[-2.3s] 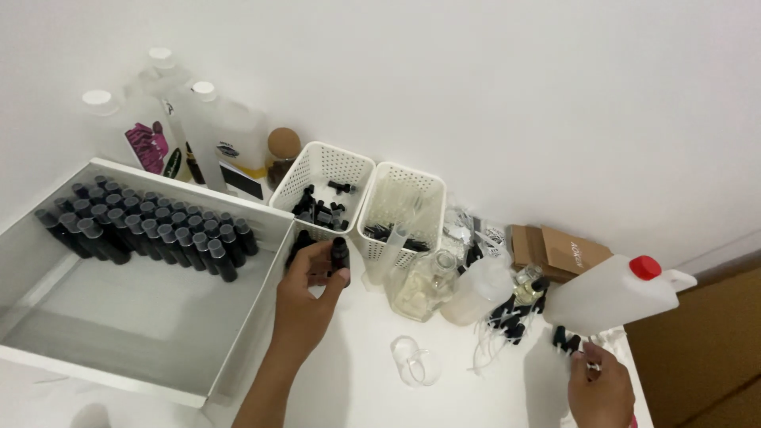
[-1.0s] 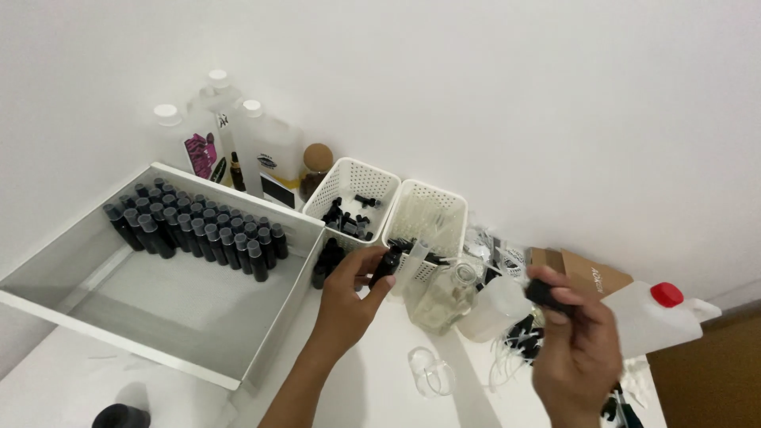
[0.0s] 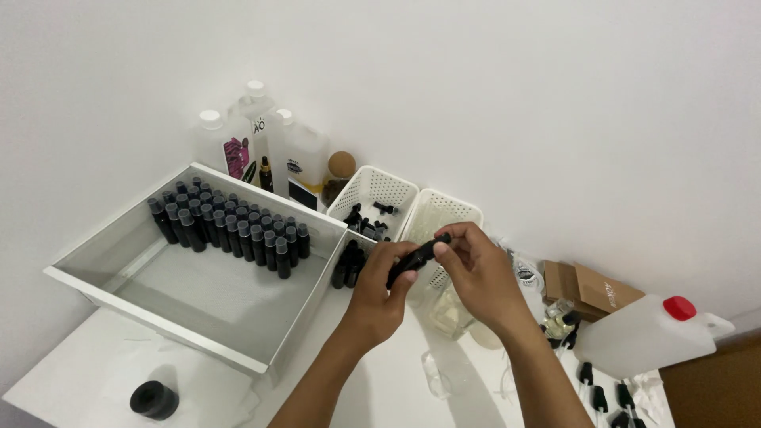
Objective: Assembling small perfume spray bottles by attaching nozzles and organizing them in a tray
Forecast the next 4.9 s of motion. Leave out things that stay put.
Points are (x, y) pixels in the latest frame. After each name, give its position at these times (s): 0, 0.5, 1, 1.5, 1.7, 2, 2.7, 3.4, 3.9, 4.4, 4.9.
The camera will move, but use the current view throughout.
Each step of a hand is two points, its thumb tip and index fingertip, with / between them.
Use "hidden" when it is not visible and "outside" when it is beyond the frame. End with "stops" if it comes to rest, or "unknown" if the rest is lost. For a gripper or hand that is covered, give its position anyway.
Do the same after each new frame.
small black spray bottle: (405, 265) (398, 251) (401, 241) (417, 271) (419, 287) (420, 261) (427, 258) (485, 274) (460, 262) (487, 260) (459, 260)
black spray nozzle with dip tube: (438, 244) (423, 241) (424, 224) (437, 230) (447, 250) (437, 218) (444, 226) (504, 238) (462, 229) (492, 228) (460, 223)
left hand: (411, 267)/(417, 247) (417, 238)/(416, 234) (409, 229)/(422, 238) (416, 241)/(435, 262) (422, 282)/(438, 296) (427, 264)/(432, 267) (441, 265)/(431, 240) (394, 209)/(393, 197) (354, 211)/(357, 210) (377, 240)/(371, 233) (408, 180)/(404, 182)
right hand: (440, 245)/(440, 237) (418, 212)/(424, 249) (421, 225)/(414, 215) (430, 237)/(407, 237) (434, 260)/(400, 261) (427, 215)/(411, 242) (431, 222)/(416, 239) (485, 270)/(501, 260) (459, 279)/(463, 265) (485, 276)/(492, 263) (463, 275)/(460, 246)

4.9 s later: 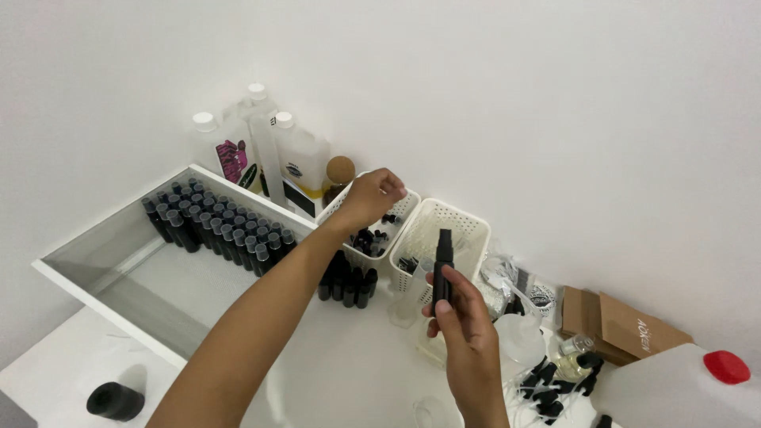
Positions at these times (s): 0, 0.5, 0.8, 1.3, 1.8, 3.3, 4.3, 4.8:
small black spray bottle: (441, 285) (420, 281) (413, 273) (298, 232) (202, 198) (187, 244) stops
black spray nozzle with dip tube: (445, 244) (416, 247) (413, 237) hidden hidden hidden hidden hidden
small clear cap: (401, 191) (414, 238) (412, 231) (299, 206) (204, 185) hidden hidden hidden
glass bottle of yellowish liquid: (436, 340) (436, 340) (436, 340) (436, 340) (436, 340) (436, 340) (434, 332) (482, 341)
clear graduated cylinder: (408, 295) (408, 295) (408, 295) (408, 295) (408, 295) (408, 295) (398, 313) (395, 312)
left hand: (405, 190)/(401, 192) (416, 233)/(416, 227) (401, 206)/(422, 248) (411, 202)/(440, 202) (219, 193)/(216, 194) (403, 337)/(403, 308) (392, 345)/(383, 321) (383, 347)/(385, 318)
right hand: (443, 304)/(445, 270) (421, 307)/(443, 292) (414, 306)/(458, 302) (477, 313)/(482, 311) (468, 312)/(473, 300) (616, 378)/(595, 373) (420, 342)/(462, 303) (475, 337)/(535, 281)

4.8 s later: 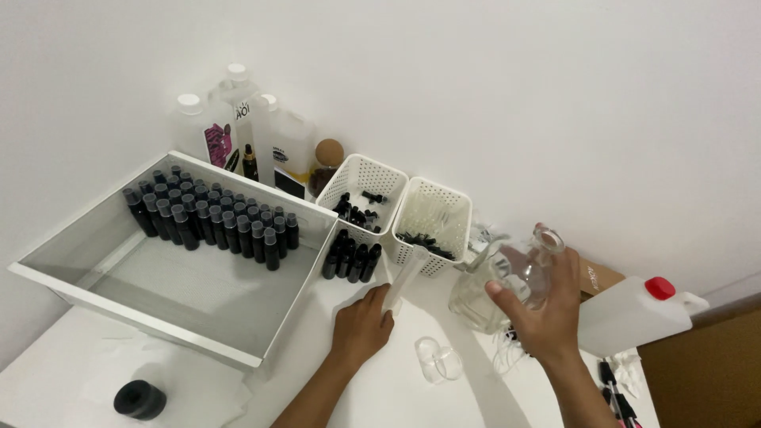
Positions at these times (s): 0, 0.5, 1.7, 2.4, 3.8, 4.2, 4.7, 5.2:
glass bottle of yellowish liquid: (505, 283) (476, 294) (471, 286) (473, 286) (481, 284) stops
right hand: (494, 283)/(539, 232) (453, 308)/(462, 254) (457, 298)/(445, 254) (453, 294)/(444, 251) stops

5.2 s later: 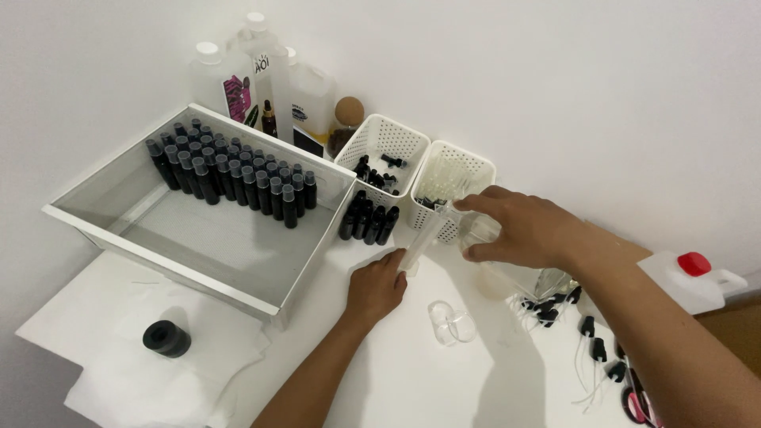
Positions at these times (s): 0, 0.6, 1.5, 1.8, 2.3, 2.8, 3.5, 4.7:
glass bottle of yellowish liquid: (501, 246) (501, 246) (500, 247) (497, 248) (473, 257) (469, 255) stops
right hand: (469, 254)/(461, 209) (470, 254)/(461, 209) (468, 253)/(460, 209) (468, 257)/(463, 213) (458, 267)/(483, 217) (462, 268)/(493, 225) (545, 282)/(562, 276) (485, 306)/(524, 267)

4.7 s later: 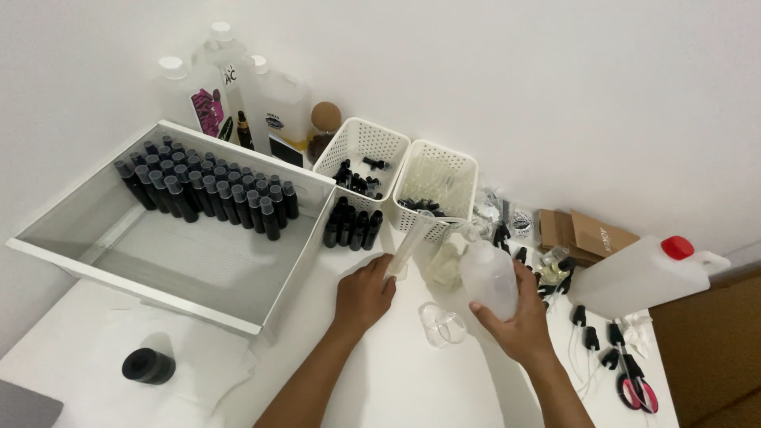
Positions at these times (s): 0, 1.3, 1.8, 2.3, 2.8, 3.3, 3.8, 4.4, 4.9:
translucent plastic squeeze bottle: (489, 279) (491, 278) (502, 281) (506, 280) (503, 281) (498, 280) (497, 281) (512, 266) (489, 287)
right hand: (476, 306)/(512, 263) (481, 297)/(510, 259) (493, 300)/(522, 259) (497, 301)/(530, 259) (496, 299)/(525, 259) (491, 301)/(520, 259) (489, 300)/(518, 258) (496, 281)/(534, 260) (447, 354)/(472, 294)

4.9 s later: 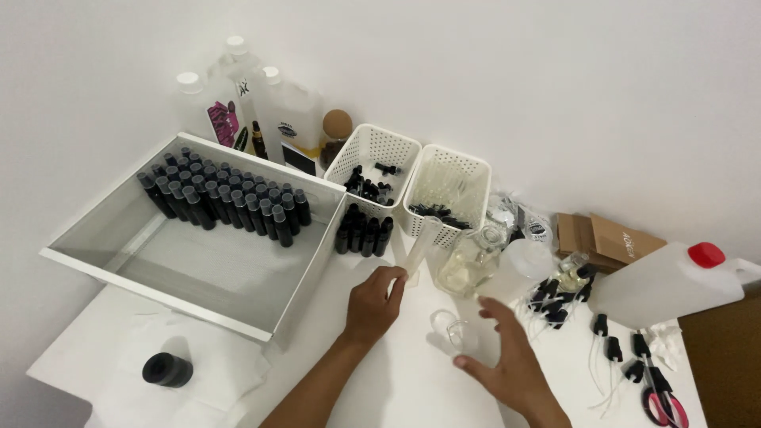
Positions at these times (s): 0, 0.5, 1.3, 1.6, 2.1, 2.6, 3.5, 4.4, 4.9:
clear graduated cylinder: (420, 248) (420, 248) (494, 221) (448, 230) (448, 228) (440, 225) stops
small clear glass beaker: (451, 332) (392, 287) (400, 246) (410, 249) (414, 248) (406, 250) stops
left hand: (400, 278)/(403, 274) (403, 305)/(389, 266) (414, 261)/(396, 226) (420, 265)/(402, 228) (425, 264)/(409, 228) (417, 266)/(400, 230) stops
right hand: (456, 361)/(482, 299) (441, 266)/(453, 236) (509, 223)/(499, 194) (465, 236)/(457, 228) (466, 229)/(461, 231) (459, 226)/(456, 230) (453, 229)/(456, 237) stops

